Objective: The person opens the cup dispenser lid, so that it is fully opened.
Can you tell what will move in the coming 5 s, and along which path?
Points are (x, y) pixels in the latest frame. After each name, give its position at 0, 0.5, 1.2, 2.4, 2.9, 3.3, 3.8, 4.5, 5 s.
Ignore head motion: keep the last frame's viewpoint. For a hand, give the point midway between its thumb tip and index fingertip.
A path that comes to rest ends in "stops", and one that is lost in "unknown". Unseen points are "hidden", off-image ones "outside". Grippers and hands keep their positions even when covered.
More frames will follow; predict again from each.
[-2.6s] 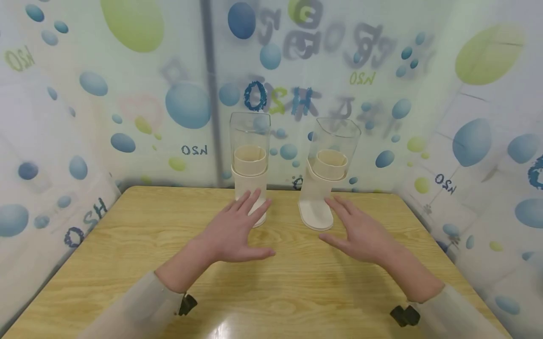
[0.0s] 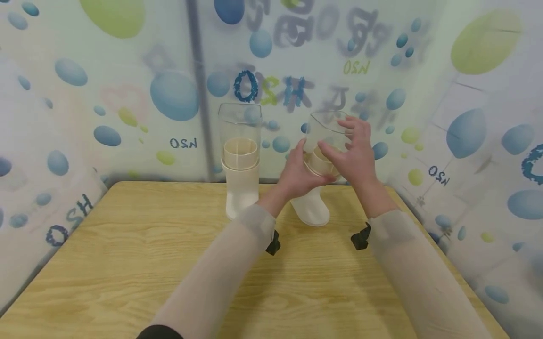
clear plastic dispenser lid: (327, 141) (329, 142) (327, 142) (329, 141) (329, 141) (329, 140) (345, 125) (386, 137) (392, 172)
right hand: (325, 132) (325, 130) (323, 127) (323, 124) (323, 124) (323, 124) (347, 107) (390, 122) (394, 153)

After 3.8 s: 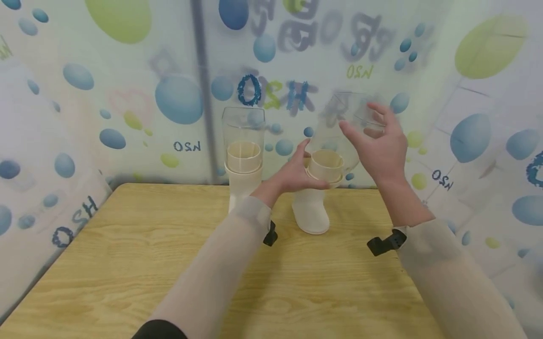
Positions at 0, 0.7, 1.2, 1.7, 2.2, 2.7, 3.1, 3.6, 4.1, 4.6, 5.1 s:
clear plastic dispenser lid: (348, 130) (389, 142) (395, 177) (388, 201) (380, 200) (376, 196) stops
left hand: (315, 159) (313, 165) (314, 166) (314, 165) (313, 165) (313, 164) (313, 164) (313, 165) (303, 162) (292, 188) (273, 201)
right hand: (350, 112) (393, 127) (397, 157) (382, 183) (376, 185) (373, 182) (373, 182) (373, 182) (379, 178) (365, 181) (333, 200)

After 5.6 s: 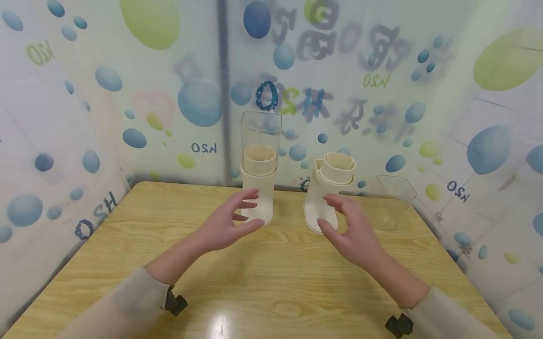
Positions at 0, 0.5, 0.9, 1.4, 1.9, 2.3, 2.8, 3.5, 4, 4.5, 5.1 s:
left hand: (256, 206) (235, 179) (237, 159) (249, 152) (253, 158) (253, 161) stops
right hand: (318, 210) (294, 174) (276, 141) (260, 130) (261, 135) (261, 138) (256, 138) (252, 133) stops

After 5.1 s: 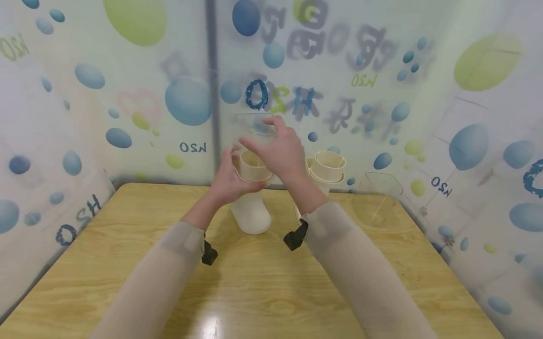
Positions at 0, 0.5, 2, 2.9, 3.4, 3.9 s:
clear plastic dispenser lid: (254, 145) (254, 146) (286, 126) (329, 159) (348, 200) (371, 228)
right hand: (246, 129) (247, 129) (285, 110) (336, 147) (349, 187) (370, 210)

